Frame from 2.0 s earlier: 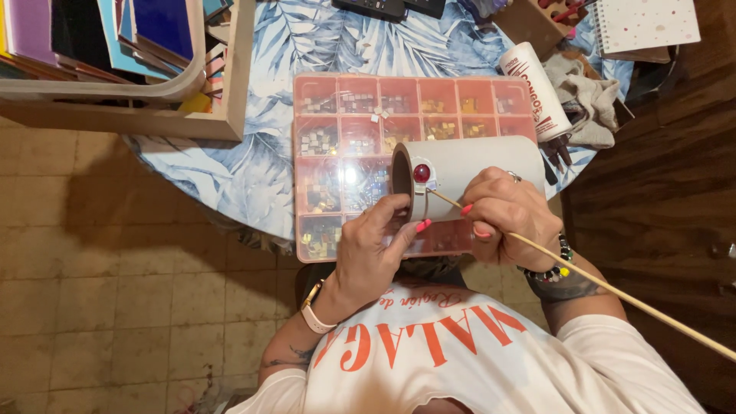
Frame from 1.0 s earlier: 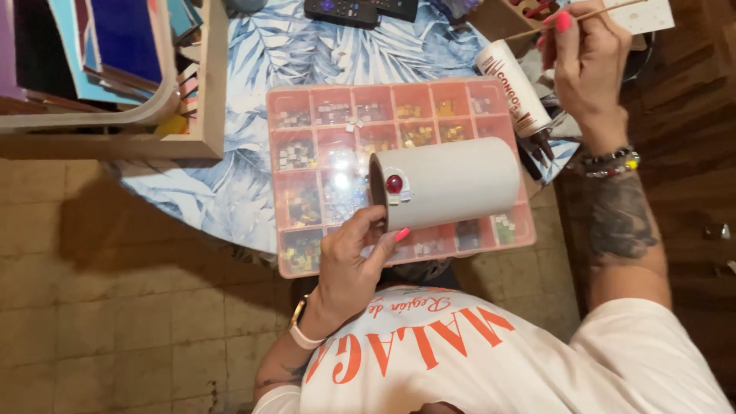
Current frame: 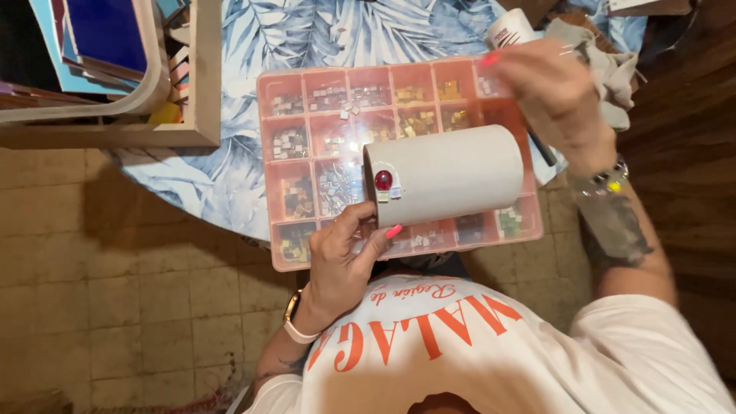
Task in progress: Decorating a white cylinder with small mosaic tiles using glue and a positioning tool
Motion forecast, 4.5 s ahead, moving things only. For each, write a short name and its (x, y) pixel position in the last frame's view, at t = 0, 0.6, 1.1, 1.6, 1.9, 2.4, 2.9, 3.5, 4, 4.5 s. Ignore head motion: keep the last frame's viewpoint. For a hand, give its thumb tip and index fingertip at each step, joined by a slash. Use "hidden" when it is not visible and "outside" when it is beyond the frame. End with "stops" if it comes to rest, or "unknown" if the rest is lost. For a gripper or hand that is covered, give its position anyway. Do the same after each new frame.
white cylinder: (444, 175) (437, 170) (436, 172) (433, 172) (435, 172) (431, 169) stops
long wooden skewer: (596, 71) (441, 118) stops
left hand: (386, 229)/(379, 210) (389, 231)/(360, 200) (386, 233)/(366, 209) (384, 233)/(372, 208) (384, 235)/(372, 210) (385, 234)/(370, 207) (385, 233)/(369, 207) (383, 235)/(369, 207) (386, 236)/(371, 209) (384, 236)/(373, 213)
right hand: (520, 65)/(500, 62) (439, 201)/(442, 184) (392, 213)/(396, 220) (389, 215)/(385, 216) (388, 219)/(386, 217) (398, 184)/(389, 202) (404, 191)/(399, 204) (398, 196)/(396, 208) stops

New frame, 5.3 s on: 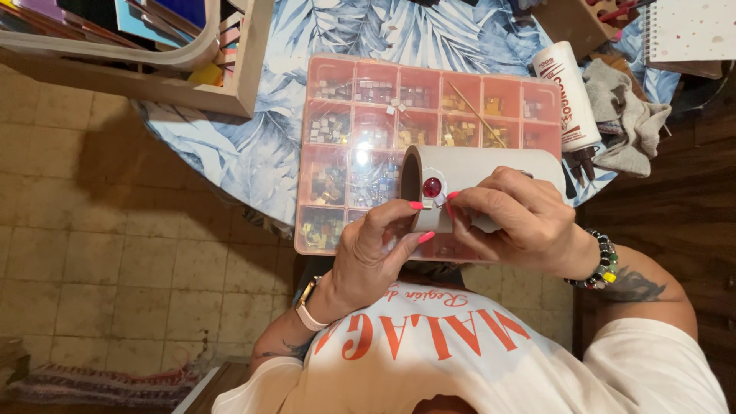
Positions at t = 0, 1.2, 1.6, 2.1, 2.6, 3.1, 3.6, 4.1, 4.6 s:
white cylinder: (478, 175) (478, 177) (479, 178) (479, 178) (479, 177) (479, 177) (484, 186) (490, 190) (490, 188)
left hand: (421, 236)/(414, 209) (422, 236)/(415, 209) (422, 234)/(415, 207) (422, 235)/(415, 207) (423, 235)/(416, 207) (423, 235)/(415, 207) (423, 239)/(400, 200) stops
right hand: (463, 194)/(455, 204) (454, 196)/(453, 212) (457, 198)/(454, 212) (462, 198)/(455, 213) (462, 194)/(457, 209) (463, 195)/(458, 210) (439, 103)/(421, 90) (400, 110)/(392, 98) (468, 64)/(459, 65)

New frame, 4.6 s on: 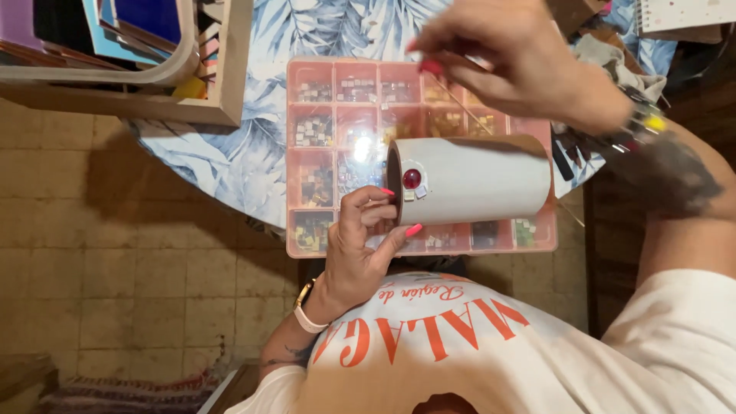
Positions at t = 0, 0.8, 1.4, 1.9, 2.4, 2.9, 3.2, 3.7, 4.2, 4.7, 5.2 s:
white cylinder: (469, 179) (453, 177) (451, 176) (447, 167) stops
small iridescent mosaic tile: (419, 58) (426, 173) (426, 179) (425, 179) (426, 180) (425, 181) (425, 181) (425, 181) (426, 181) (424, 180) (425, 189)
right hand: (431, 58)/(423, 60) (438, 181)/(433, 157) (443, 176)/(437, 164) (448, 184)/(440, 170) (446, 187)/(439, 176) (425, 199)/(444, 178) (426, 200)/(444, 176) (427, 199)/(442, 176) (439, 186)/(434, 174) (432, 187)/(435, 173) (438, 196)/(437, 181)

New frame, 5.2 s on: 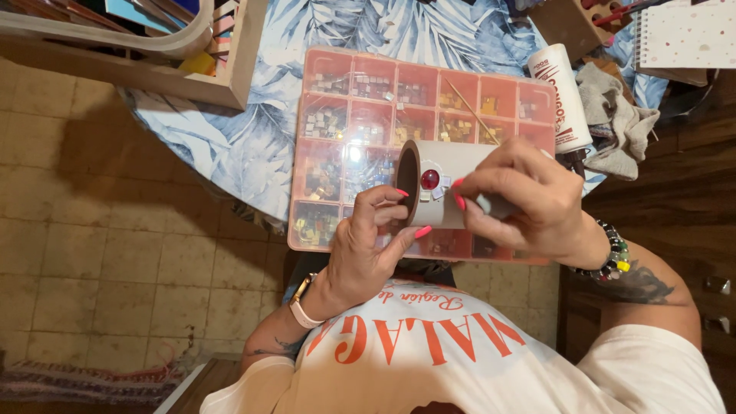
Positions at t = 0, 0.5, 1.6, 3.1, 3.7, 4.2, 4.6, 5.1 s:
white cylinder: (465, 170) (469, 174) (476, 186) (482, 215) (478, 208) stops
left hand: (423, 232)/(395, 196) (422, 233)/(395, 195) (420, 235)/(405, 216) (416, 240)/(408, 222) stops
right hand: (462, 198)/(462, 184) (459, 203)/(456, 195) (419, 109)/(409, 91) (455, 188)/(463, 171) (478, 193)/(466, 168) (464, 190)/(454, 178) stops

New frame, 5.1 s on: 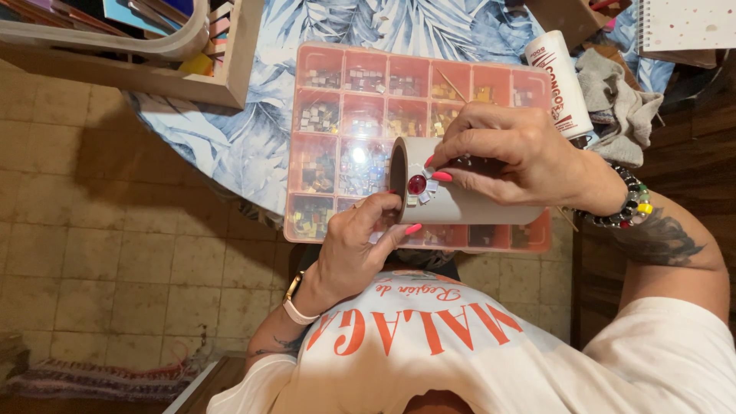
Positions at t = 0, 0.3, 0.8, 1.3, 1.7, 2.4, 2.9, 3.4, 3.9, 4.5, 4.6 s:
right hand: (445, 173)/(433, 162) (445, 173)/(434, 162) (450, 172)/(436, 159) (465, 173)/(440, 167) (465, 173)/(440, 167) (424, 83)/(416, 76) (385, 91)/(384, 79) (385, 89)/(375, 77) (377, 90)/(383, 82) (392, 98)/(378, 93) (397, 80)/(384, 88)

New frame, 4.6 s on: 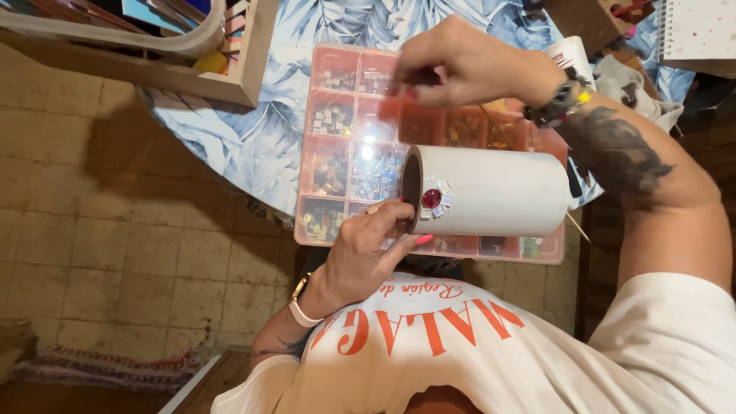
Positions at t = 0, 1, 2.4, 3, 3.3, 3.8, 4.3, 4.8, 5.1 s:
white cylinder: (485, 191) (486, 190) (490, 192) (489, 191) (488, 190) (486, 202) (485, 211) stops
small iridescent mosaic tile: hidden hidden (452, 55) (454, 55) (465, 59) (433, 165) (430, 178) stops
right hand: (414, 87)/(400, 94) (470, 59)/(468, 41) (462, 62)/(447, 58) (469, 50)/(448, 49) (479, 66)/(464, 58) (444, 159)/(430, 162) (437, 174)/(445, 183) (437, 177)/(430, 179) (439, 180)/(427, 176)

